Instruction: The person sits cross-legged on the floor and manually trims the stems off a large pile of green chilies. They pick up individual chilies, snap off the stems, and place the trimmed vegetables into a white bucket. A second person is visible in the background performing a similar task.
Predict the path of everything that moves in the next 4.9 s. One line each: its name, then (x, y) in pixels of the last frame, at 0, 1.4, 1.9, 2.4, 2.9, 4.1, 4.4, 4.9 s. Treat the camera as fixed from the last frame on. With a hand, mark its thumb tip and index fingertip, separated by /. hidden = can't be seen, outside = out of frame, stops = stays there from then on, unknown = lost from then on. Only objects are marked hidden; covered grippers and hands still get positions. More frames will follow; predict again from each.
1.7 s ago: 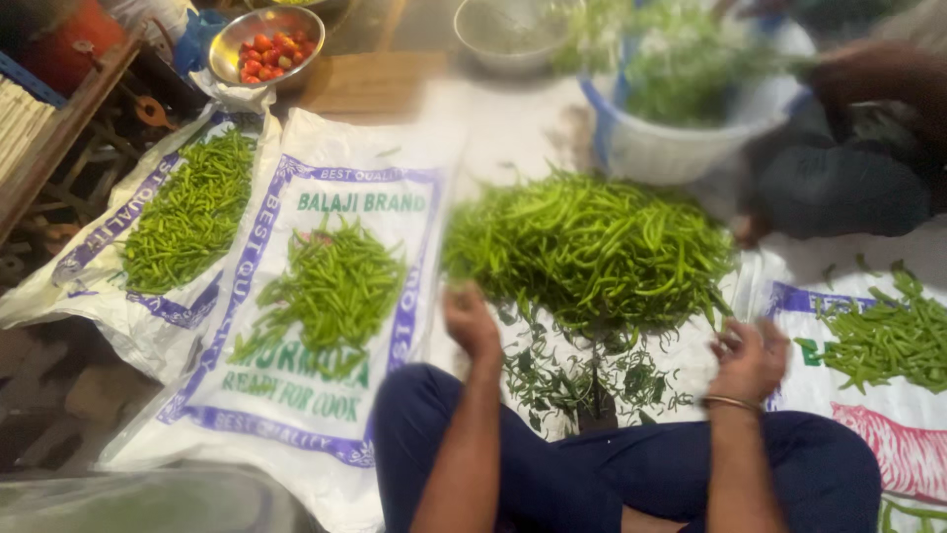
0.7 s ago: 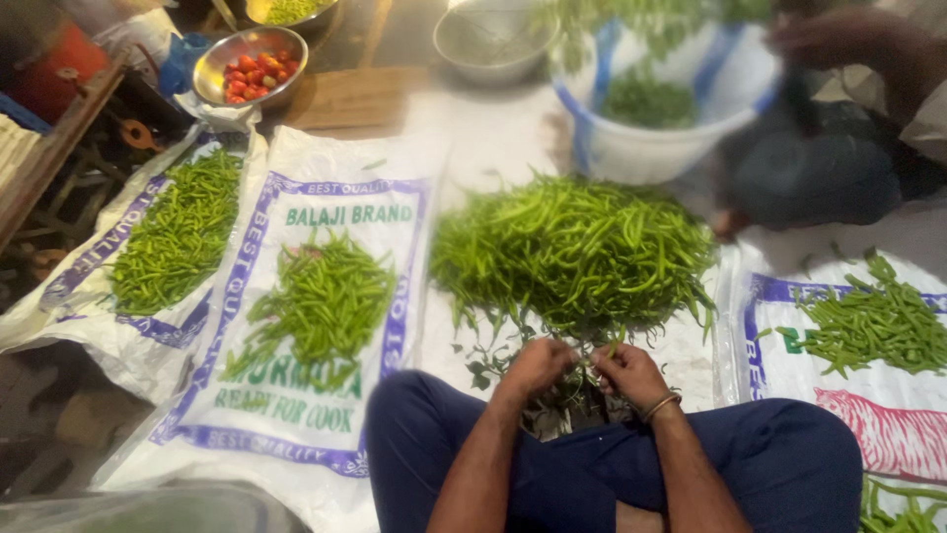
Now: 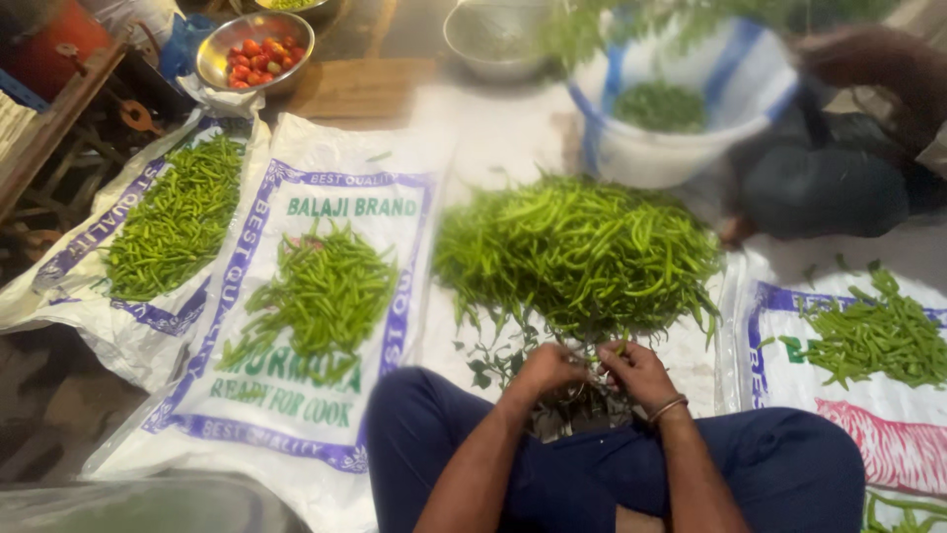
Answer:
left hand: (583, 378)/(577, 359) (492, 327)/(487, 328) (590, 369)/(587, 369) (577, 349)/(577, 345) (599, 369)/(600, 352) (541, 335)/(540, 336) (517, 298)/(505, 298) (539, 330)/(540, 340)
right hand: (604, 352)/(600, 348) (705, 349)/(698, 315) (612, 359)/(601, 350) (614, 351)/(613, 351) (618, 350)/(613, 347) (633, 357)/(635, 353) (683, 333)/(687, 330) (611, 369)/(605, 351)

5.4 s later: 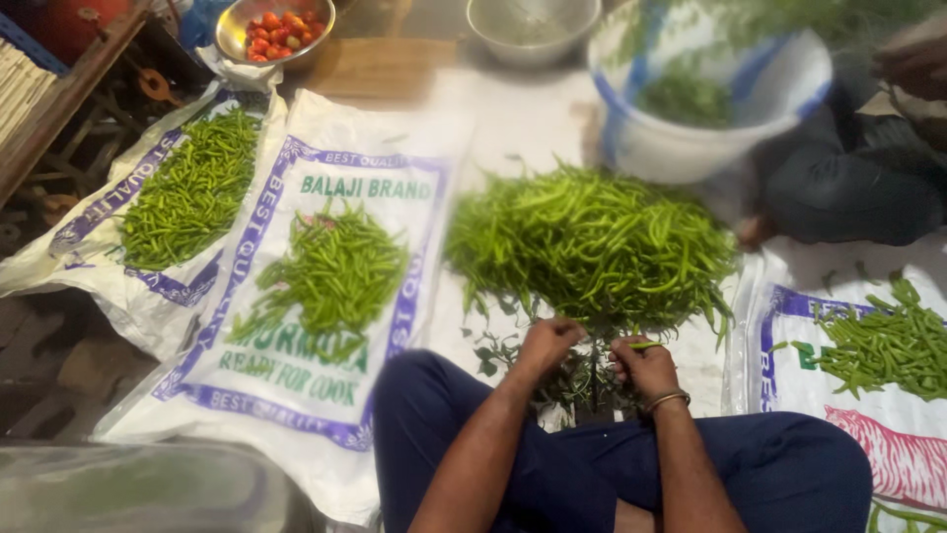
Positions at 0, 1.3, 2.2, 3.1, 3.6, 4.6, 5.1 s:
green chili: (639, 346) (622, 355) hidden hidden hidden hidden hidden
left hand: (581, 332)/(578, 329) (579, 351)/(576, 350) (544, 315)/(538, 324) (533, 304)/(522, 308) (588, 367)/(587, 373) (608, 347)/(613, 337) (594, 342)/(595, 334)
right hand: (615, 341)/(615, 346) (612, 353)/(608, 353) (629, 335)/(624, 336) (639, 353)/(625, 321) (603, 350)/(597, 349) (636, 332)/(630, 328) (618, 341)/(612, 336)

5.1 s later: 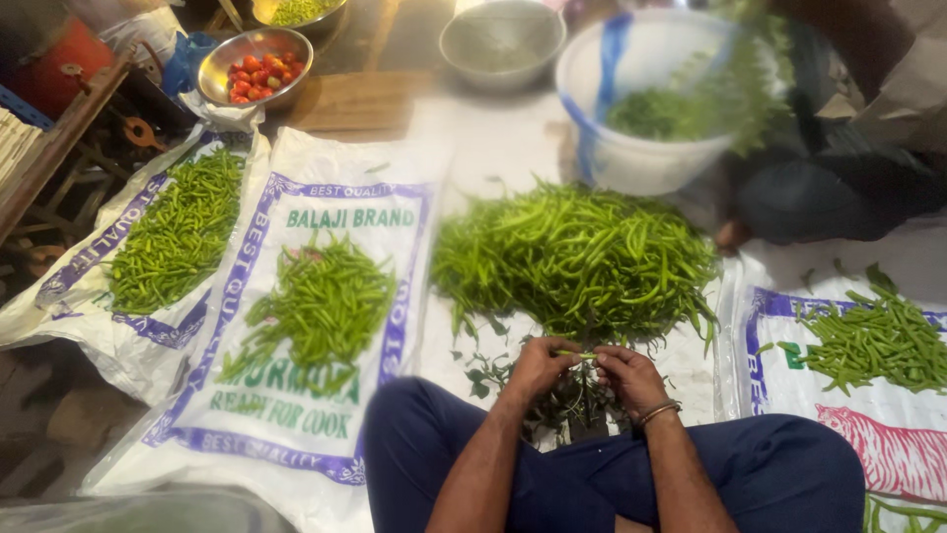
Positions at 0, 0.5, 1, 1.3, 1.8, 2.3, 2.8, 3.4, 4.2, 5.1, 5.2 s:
green chili: (580, 354) (576, 358) (864, 470) hidden hidden hidden hidden hidden hidden hidden hidden
green chili: hidden hidden hidden hidden hidden (614, 365) (608, 362) (605, 364) (596, 372) hidden hidden
left hand: (578, 359)/(578, 351) (554, 345)/(554, 348) (547, 332)/(541, 327) (460, 282)/(455, 285) (455, 330)/(449, 332) (570, 371)/(570, 371) (567, 358)/(567, 354) (562, 356)/(562, 353) (563, 367)/(557, 371) (508, 321)/(504, 323) (448, 308)/(441, 313)
right hand: (603, 356)/(596, 351) (602, 368)/(594, 365) (802, 408)/(766, 386) (742, 375)/(722, 352) (636, 356)/(628, 343) (603, 359)/(596, 354) (604, 356)/(605, 356) (606, 356)/(606, 358) (603, 369)/(602, 375) (635, 355)/(629, 351) (720, 336)/(715, 332)

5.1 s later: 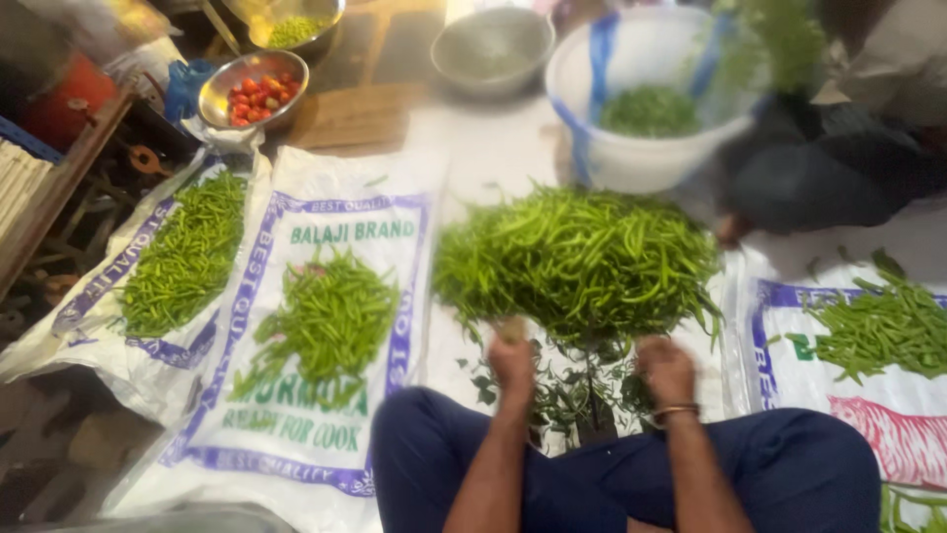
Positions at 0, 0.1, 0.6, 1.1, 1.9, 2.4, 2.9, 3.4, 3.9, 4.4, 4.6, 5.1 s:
green chili: hidden hidden hidden (616, 346) (638, 354) hidden hidden hidden hidden hidden hidden hidden
green chili: hidden hidden hidden hidden hidden hidden hidden (620, 355) (624, 357) (579, 351) (581, 352) hidden
left hand: (520, 322)/(516, 323) (460, 311)/(453, 316) (488, 322)/(485, 326) (585, 366)/(582, 362) (595, 367)/(602, 367) (453, 318)/(452, 319) (526, 354)/(529, 369) (563, 343)/(563, 346) (581, 381)/(571, 371) (584, 356)/(583, 346) (580, 356)/(579, 349) (520, 304)/(519, 308)
right hand: (650, 349)/(643, 345) (735, 327)/(730, 323) (631, 344)/(627, 348) (599, 354)/(596, 354) (625, 364)/(619, 356) (707, 369)/(697, 317) (593, 377)/(581, 368) (615, 354)/(613, 356) (615, 347)/(613, 353) (603, 356)/(604, 355) (599, 360)/(602, 352) (688, 334)/(699, 327)

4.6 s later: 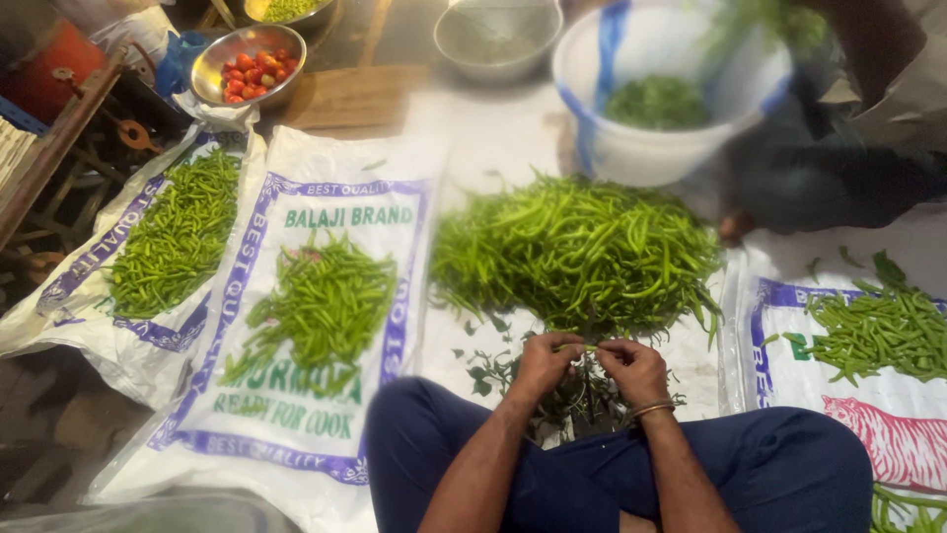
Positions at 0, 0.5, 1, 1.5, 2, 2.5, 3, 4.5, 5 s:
green chili: hidden hidden (526, 289) (628, 349) (620, 363) (581, 357) hidden hidden hidden
left hand: (580, 352)/(579, 345) (522, 299)/(520, 303) (521, 303)/(522, 313) (566, 342)/(568, 354) (565, 372)/(556, 372) (583, 364)/(586, 355) (482, 306)/(482, 308) (574, 347)/(572, 336) (577, 369)/(571, 364)
right hand: (599, 356)/(602, 349) (688, 332)/(699, 325) (633, 351)/(631, 343) (615, 352)/(614, 353) (605, 360)/(607, 366) (604, 357)/(596, 348) (708, 323)/(693, 326) (609, 350)/(610, 348) (617, 347)/(612, 343)

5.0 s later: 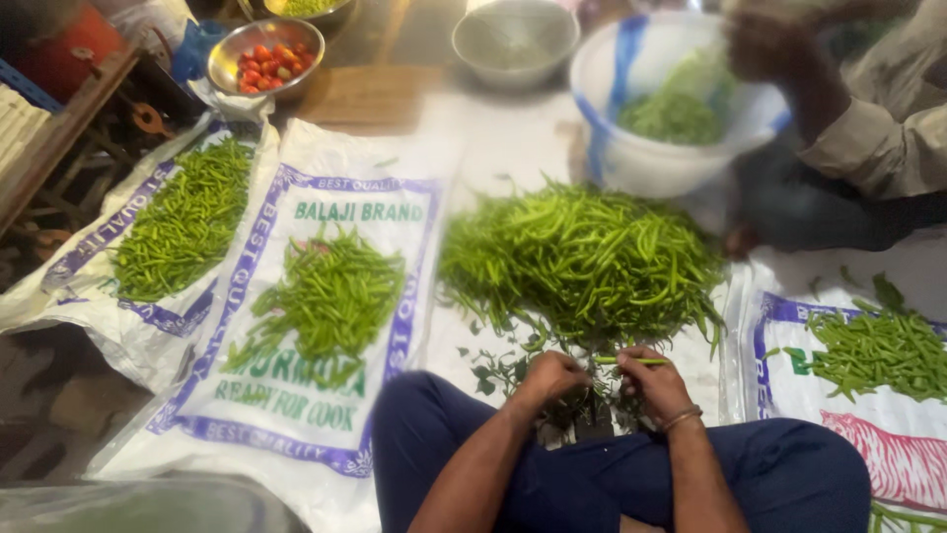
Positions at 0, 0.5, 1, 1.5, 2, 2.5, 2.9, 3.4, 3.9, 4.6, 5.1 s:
green chili: (630, 360) (599, 356) hidden hidden hidden hidden hidden hidden hidden hidden hidden
green chili: hidden hidden hidden hidden (619, 363) (620, 368) (605, 372) (592, 364) (595, 368) hidden hidden
left hand: (582, 378)/(577, 373) (591, 362)/(592, 352) (499, 304)/(493, 305) (538, 305)/(538, 304) (581, 361)/(587, 348) (587, 362)/(586, 356) (586, 391)/(579, 375) (594, 369)/(587, 356) (590, 371)/(582, 374) (525, 321)/(526, 320) (584, 344)/(587, 344)
right hand: (624, 358)/(619, 354) (612, 358)/(610, 355) (756, 346)/(749, 345) (631, 357)/(627, 359) (624, 361)/(618, 367) (613, 367)/(616, 361) (609, 378)/(605, 361) (606, 364)/(606, 361) (604, 373)/(606, 368) (653, 348)/(646, 346) (615, 355)/(612, 343)

